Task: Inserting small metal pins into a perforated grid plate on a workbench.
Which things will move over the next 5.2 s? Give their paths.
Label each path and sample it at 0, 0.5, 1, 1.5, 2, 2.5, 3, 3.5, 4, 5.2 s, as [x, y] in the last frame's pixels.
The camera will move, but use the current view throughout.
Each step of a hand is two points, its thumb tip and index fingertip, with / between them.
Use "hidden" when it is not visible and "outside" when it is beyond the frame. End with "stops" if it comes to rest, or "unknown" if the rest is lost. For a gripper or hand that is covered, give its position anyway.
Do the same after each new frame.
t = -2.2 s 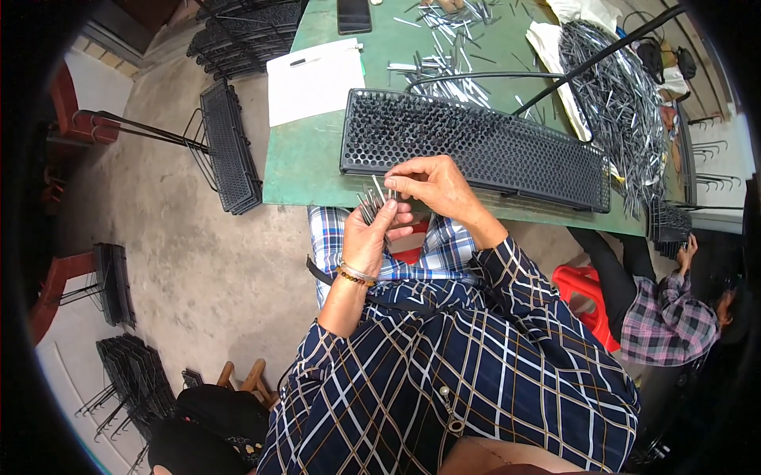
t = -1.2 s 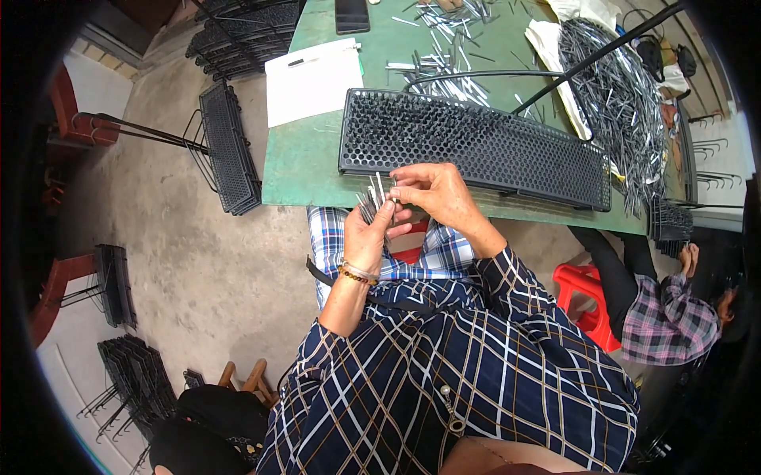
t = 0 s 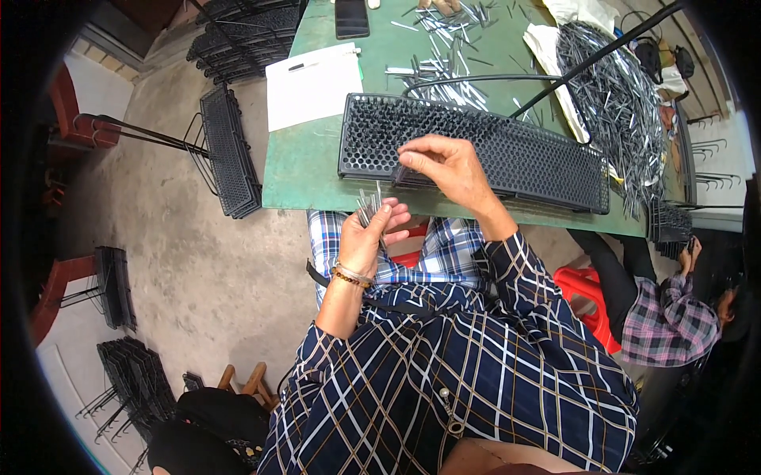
right hand: [406, 159]/[401, 155] [402, 143]/[397, 136] [402, 144]/[398, 137] [401, 147]/[396, 139] [401, 150]/[398, 141] [391, 150]/[390, 138] [389, 155]/[387, 143] [395, 155]/[395, 143] [417, 168]/[414, 159] [393, 164]/[391, 163]

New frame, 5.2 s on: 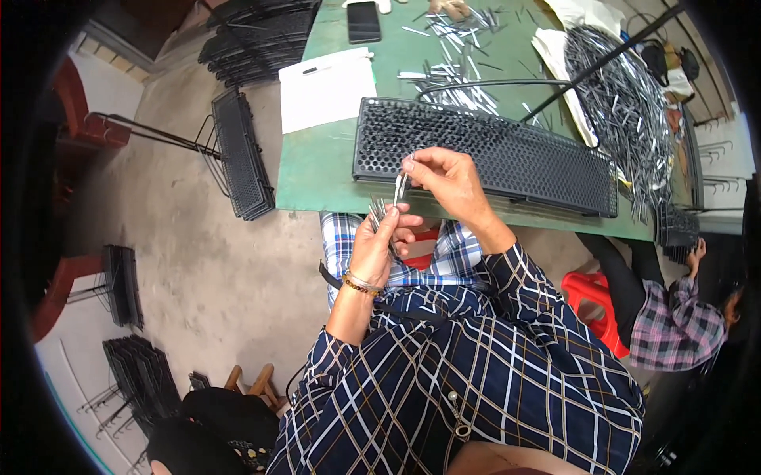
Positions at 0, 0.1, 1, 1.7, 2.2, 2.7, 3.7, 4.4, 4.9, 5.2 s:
bunch of small metal pins: [378, 214] [367, 216] [361, 218] [369, 211] [381, 216] [374, 214] [377, 209] [385, 214] stops
left hand: [393, 210]/[406, 208] [380, 210]/[392, 209] [372, 215]/[385, 212] [382, 205]/[395, 201] [392, 220]/[405, 219] [380, 211]/[397, 212] [390, 209]/[406, 211] [398, 215]/[413, 215] [400, 216]/[414, 215] [399, 208]/[418, 208]
right hand: [406, 167]/[404, 166] [399, 152]/[396, 146] [370, 156]/[373, 148] [386, 153]/[386, 141] [374, 151]/[374, 139] [378, 178]/[380, 171] [396, 153]/[393, 145] [388, 156]/[389, 148] [388, 157]/[387, 146] [396, 184]/[397, 180]

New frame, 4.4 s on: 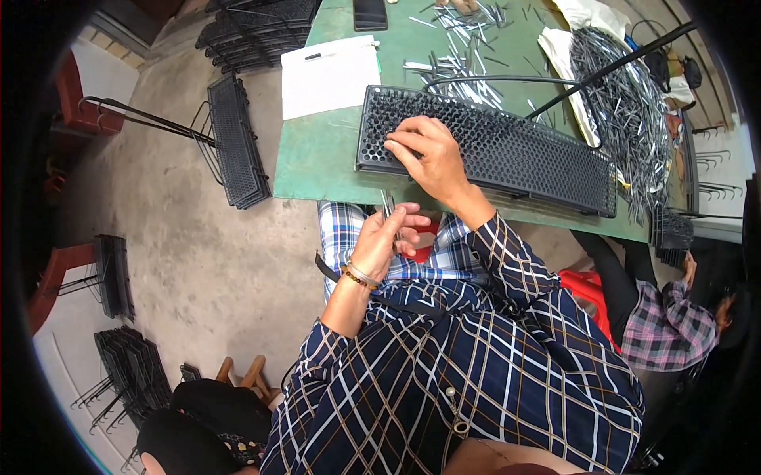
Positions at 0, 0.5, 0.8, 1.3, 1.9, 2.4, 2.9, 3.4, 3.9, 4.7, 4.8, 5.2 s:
bunch of small metal pins: [388, 205] [389, 206] [390, 200] [393, 203] [390, 204] [392, 204] [399, 206] [396, 203] [381, 208] [387, 209] [387, 210] [421, 212]
left hand: [402, 207]/[416, 208] [403, 208]/[417, 208] [404, 200]/[422, 200] [410, 199]/[421, 200] [406, 196]/[416, 196] [399, 193]/[417, 195] [407, 202]/[423, 204] [405, 200]/[424, 201] [392, 203]/[408, 200] [396, 208]/[408, 200] [404, 212]/[411, 201] [434, 218]/[444, 215]
right hand: [394, 147]/[395, 138] [393, 148]/[393, 137] [401, 176]/[401, 172] [415, 185]/[410, 183] [415, 189]/[411, 185] [417, 136]/[416, 128] [410, 155]/[412, 145] [404, 191]/[404, 184] [397, 151]/[397, 137] [382, 156]/[380, 141] [404, 174]/[398, 162] [642, 314]/[645, 312]

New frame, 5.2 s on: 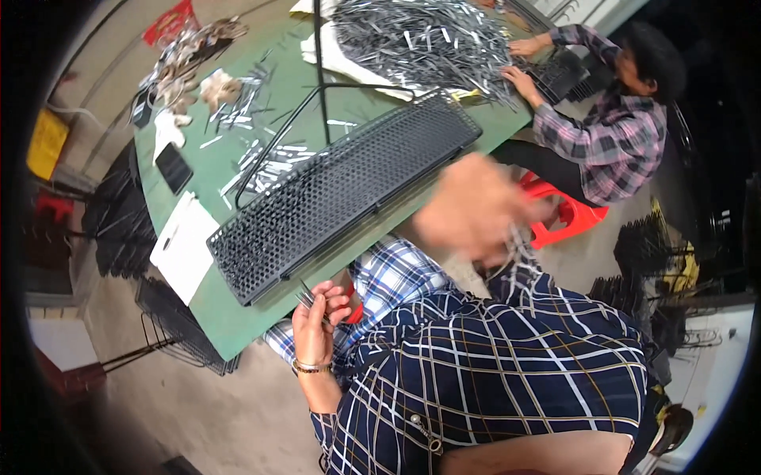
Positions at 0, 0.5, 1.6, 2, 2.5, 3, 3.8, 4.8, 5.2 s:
bunch of small metal pins: [309, 299] [327, 297] [330, 288] [353, 286] [481, 180] [451, 192] [400, 214] [341, 310] [324, 304]
left hand: [320, 296]/[329, 284] [338, 297]/[351, 289] [341, 291]/[350, 285] [363, 292]/[377, 294] [469, 211]/[463, 205] [366, 239]/[356, 238] [420, 229]/[426, 241] [350, 311]/[365, 307] [329, 301]/[345, 297]
right hand: [548, 219]/[537, 228] [362, 275]/[344, 278] [346, 267]/[337, 272] [358, 250]/[350, 255] [348, 320]/[345, 322] [355, 337]/[351, 338] [349, 306]/[341, 303] [339, 297]/[334, 300] [321, 276]/[316, 281]

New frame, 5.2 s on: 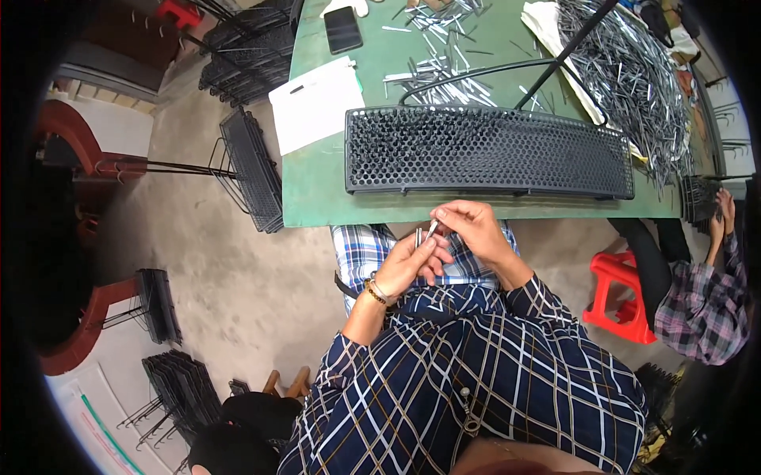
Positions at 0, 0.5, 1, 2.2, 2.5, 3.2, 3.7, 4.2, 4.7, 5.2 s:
bunch of small metal pins: [422, 237] [416, 232] [412, 232] [409, 225] [418, 218] [422, 215] [417, 212] [425, 214] [440, 220] [444, 226]
left hand: [430, 239]/[444, 245] [425, 231]/[443, 235] [421, 228]/[437, 234] [422, 226]/[433, 220] [431, 219]/[442, 212] [431, 226]/[440, 213] [419, 221]/[433, 204] [425, 220]/[440, 203] [429, 223]/[437, 216] [439, 230]/[442, 224]
right hand: [442, 213]/[432, 213] [440, 207]/[433, 207] [433, 213]/[428, 209] [418, 164]/[417, 150] [426, 201]/[423, 194] [418, 162]/[419, 152] [439, 248]/[427, 238] [443, 244]/[432, 236] [453, 214]/[449, 208] [449, 215]/[443, 207]

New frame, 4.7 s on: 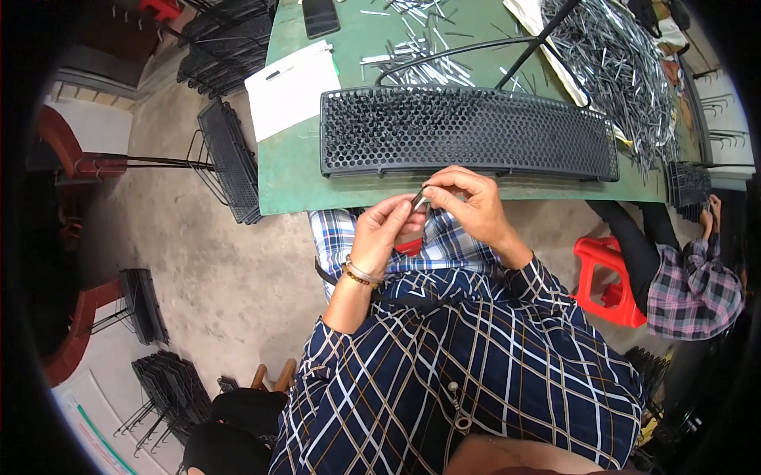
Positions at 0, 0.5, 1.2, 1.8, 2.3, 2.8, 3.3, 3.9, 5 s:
bunch of small metal pins: [419, 201] [422, 207] [417, 189] [419, 190] [418, 123] [410, 125] hidden hidden hidden
left hand: [407, 205]/[415, 198] [418, 212]/[421, 205] [412, 205]/[414, 197] [412, 205]/[413, 196] [409, 214]/[411, 204] [405, 216]/[407, 207] [398, 212]/[399, 204] [298, 173]/[296, 167] [411, 33]/[412, 27]
right hand: [432, 193]/[427, 188] [427, 195]/[421, 188] [424, 185]/[417, 179] [425, 176]/[419, 171] [419, 124]/[418, 114] [417, 129]/[413, 119] [413, 145]/[408, 132] [567, 163]/[569, 152] [622, 149]/[620, 149]

